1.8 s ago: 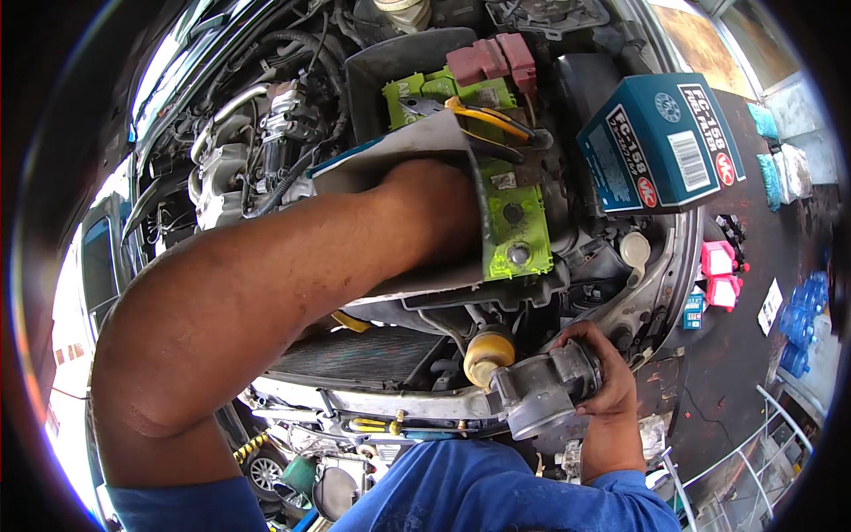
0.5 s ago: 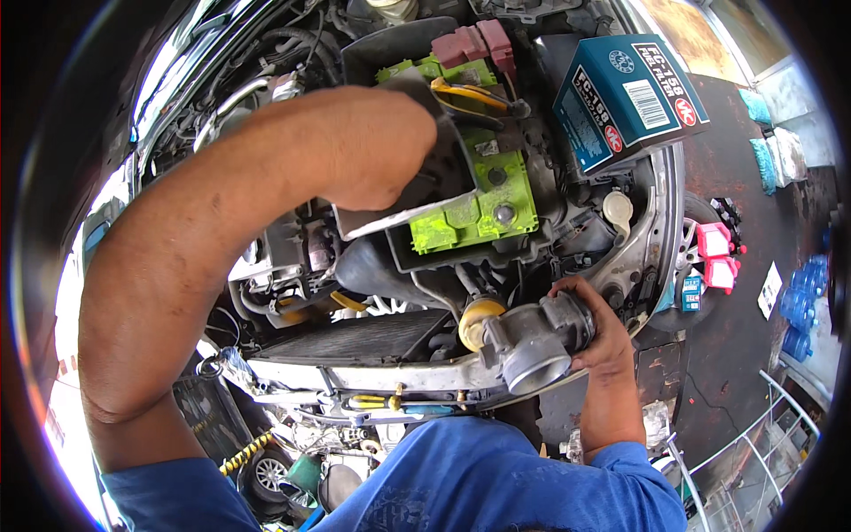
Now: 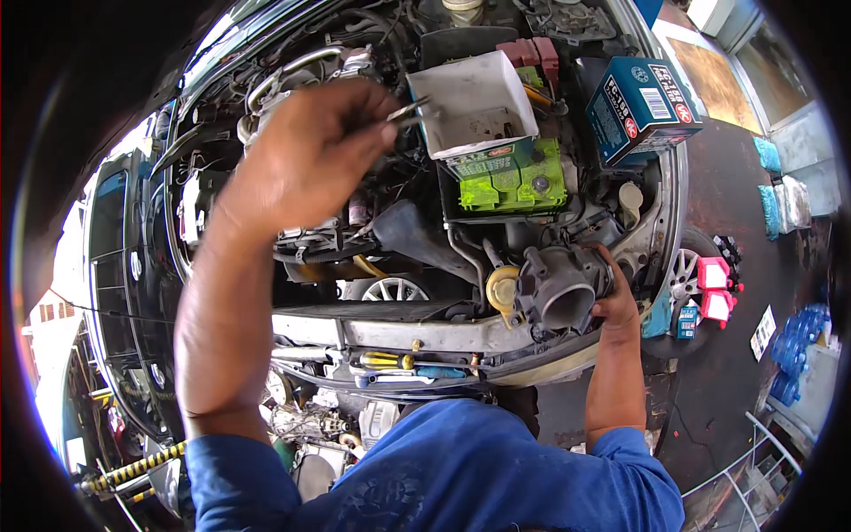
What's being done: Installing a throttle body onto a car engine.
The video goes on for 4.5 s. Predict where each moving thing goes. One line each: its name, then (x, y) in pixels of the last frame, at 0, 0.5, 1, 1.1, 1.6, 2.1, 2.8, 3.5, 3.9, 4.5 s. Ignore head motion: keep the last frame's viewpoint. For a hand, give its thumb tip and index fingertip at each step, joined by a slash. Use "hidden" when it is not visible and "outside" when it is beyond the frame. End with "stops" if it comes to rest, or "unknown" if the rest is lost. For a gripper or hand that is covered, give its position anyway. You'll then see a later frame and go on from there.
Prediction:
grey metal throttle body: (561, 289) (549, 298) (450, 416) (429, 425) (373, 432) (362, 429) (357, 416) (360, 417) (372, 411) (399, 400)
pair of steel bolts: (408, 109) (337, 316) (343, 376) (345, 381) (335, 397) (332, 394) (325, 378) hidden hidden hidden
left hand: (385, 132)/(385, 126) (329, 332)/(339, 306) (345, 385)/(352, 377) (350, 389)/(354, 383) (340, 404)/(345, 401) (336, 401)/(342, 399) (323, 381)/(328, 365) (328, 413)/(332, 407) (344, 413)/(343, 407) (374, 412)/(338, 358)
right hand: (593, 310)/(581, 244) (571, 325)/(584, 259) (461, 440)/(484, 386) (438, 450)/(462, 397) (380, 454)/(400, 409) (368, 452)/(386, 407) (362, 438)/(385, 393) (361, 423)/(391, 388) (367, 424)/(392, 387) (407, 429)/(418, 375)

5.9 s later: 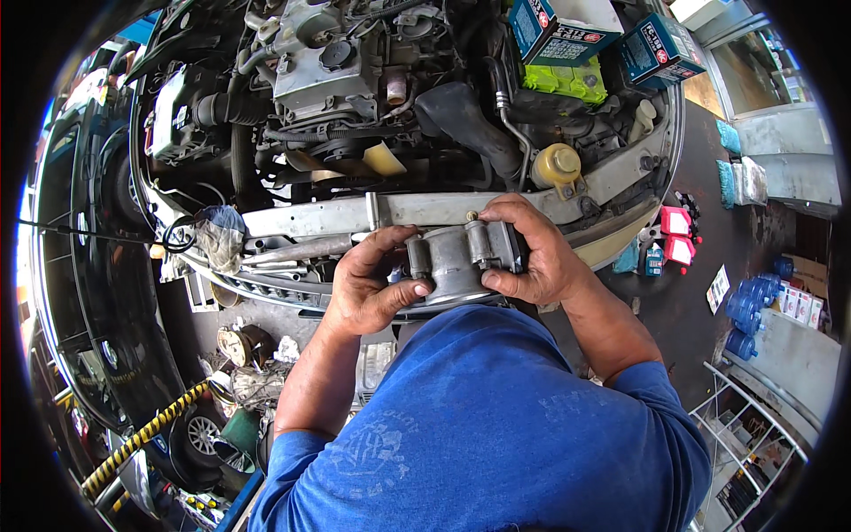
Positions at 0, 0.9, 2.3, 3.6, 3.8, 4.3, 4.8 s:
grey metal throttle body: (461, 261) (418, 70) (405, 59) (423, 43) stops
left hand: (425, 293)/(412, 233) (389, 79)/(381, 49) (386, 2)/(389, 1) (390, 39)/(389, 29) (396, 47)/(393, 33) (401, 48)/(397, 33) (405, 51)/(401, 35)
right hand: (487, 283)/(486, 217) (433, 77)/(441, 42) (417, 58)/(427, 34) (432, 40)/(443, 22) stops

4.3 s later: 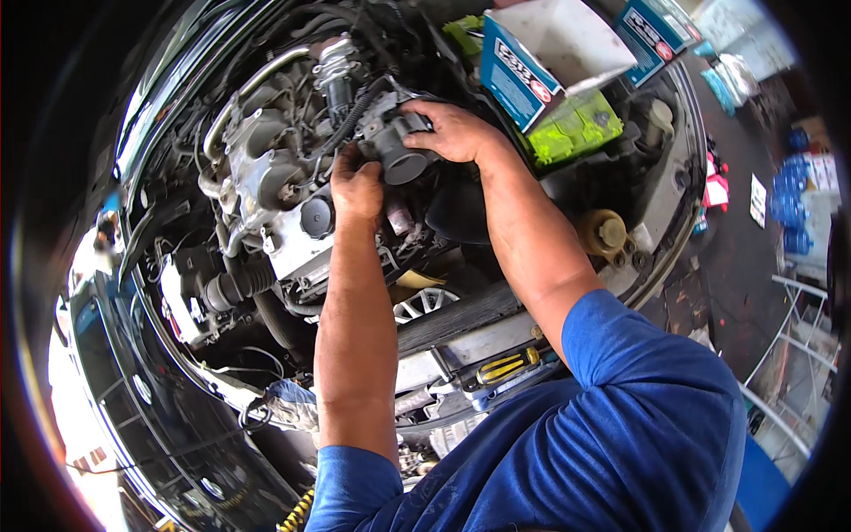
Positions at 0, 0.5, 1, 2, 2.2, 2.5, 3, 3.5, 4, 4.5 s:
grey metal throttle body: (400, 148) (404, 144) (398, 144) (392, 144) (398, 128) (394, 130) (397, 131) (392, 132) stops
right hand: (406, 143)/(402, 111) (412, 141)/(403, 110) (409, 141)/(399, 110) (403, 134)/(424, 125) (408, 126)/(424, 125) stops

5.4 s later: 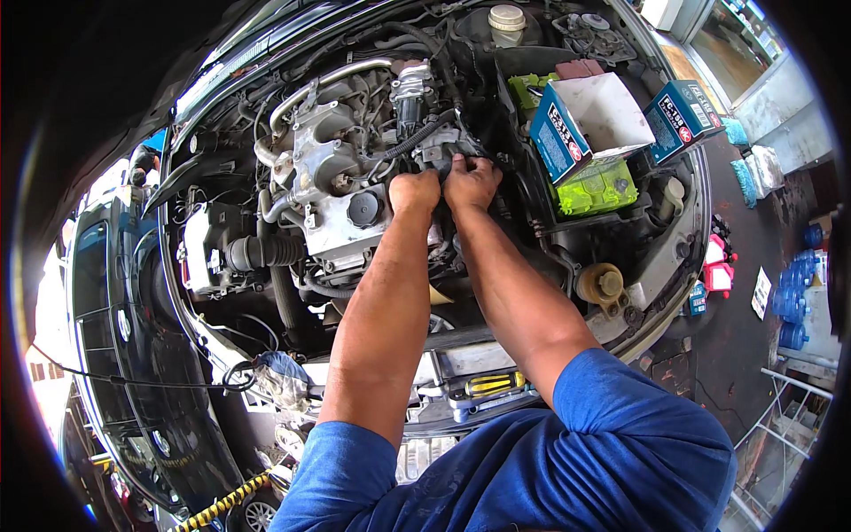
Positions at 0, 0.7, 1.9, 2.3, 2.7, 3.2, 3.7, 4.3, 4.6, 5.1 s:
grey metal throttle body: (439, 157) (427, 158) (435, 159) (430, 159) (429, 160) (429, 158) (439, 157) (434, 158) (422, 160) (442, 156)

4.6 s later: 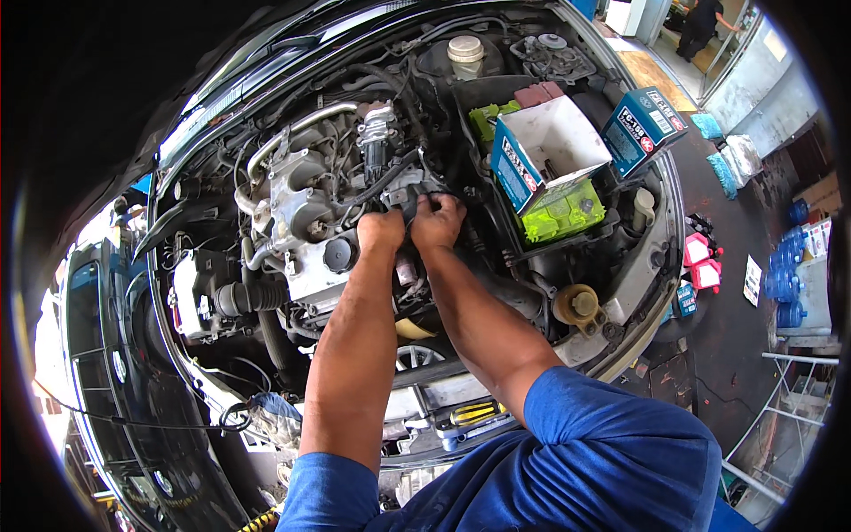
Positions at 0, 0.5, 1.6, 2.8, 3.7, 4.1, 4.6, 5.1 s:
grey metal throttle body: (404, 198) (423, 192) (415, 195) (413, 196) (410, 197) (417, 195) (411, 197) (409, 199)

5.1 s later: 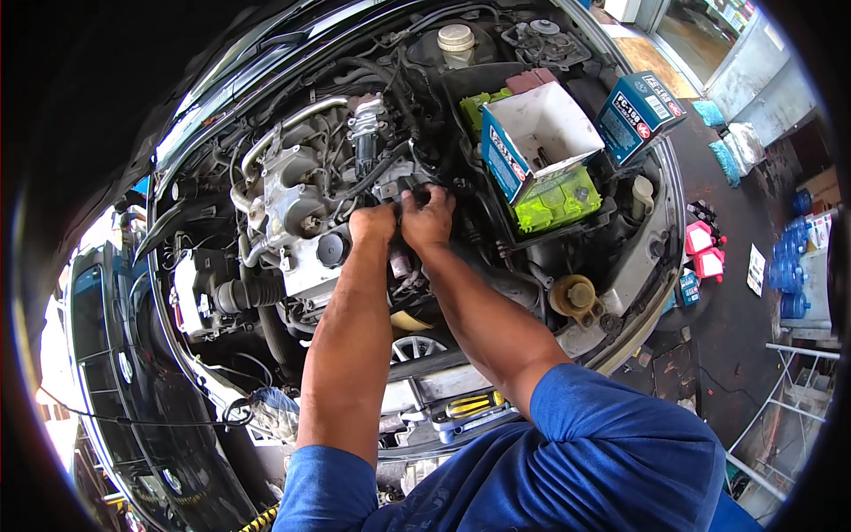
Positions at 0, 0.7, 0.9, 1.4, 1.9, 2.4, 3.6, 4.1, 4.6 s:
open teal and white filter box: (540, 140) (540, 140) (540, 140) (540, 140) (540, 140) (516, 159) (518, 163) (547, 148) (547, 141)
long steel bolt: hidden hidden (553, 157) (553, 157) (553, 157) hidden hidden hidden (523, 127)
long steel bolt: hidden hidden (548, 160) (548, 160) (548, 160) hidden hidden hidden (515, 115)
left hand: (397, 203)/(387, 218) (354, 202)/(335, 205) (341, 205)/(312, 209) (337, 215)/(317, 217) (515, 145)/(525, 131) (529, 175)/(528, 172) (534, 168)/(533, 166) (547, 162)/(545, 161) (540, 131)/(532, 134)
right hand: (411, 191)/(431, 187) (618, 273)/(626, 257) (609, 284)/(614, 269) (613, 286)/(617, 273) (609, 282)/(616, 269) (609, 281)/(616, 269) (608, 279)/(615, 270) stops

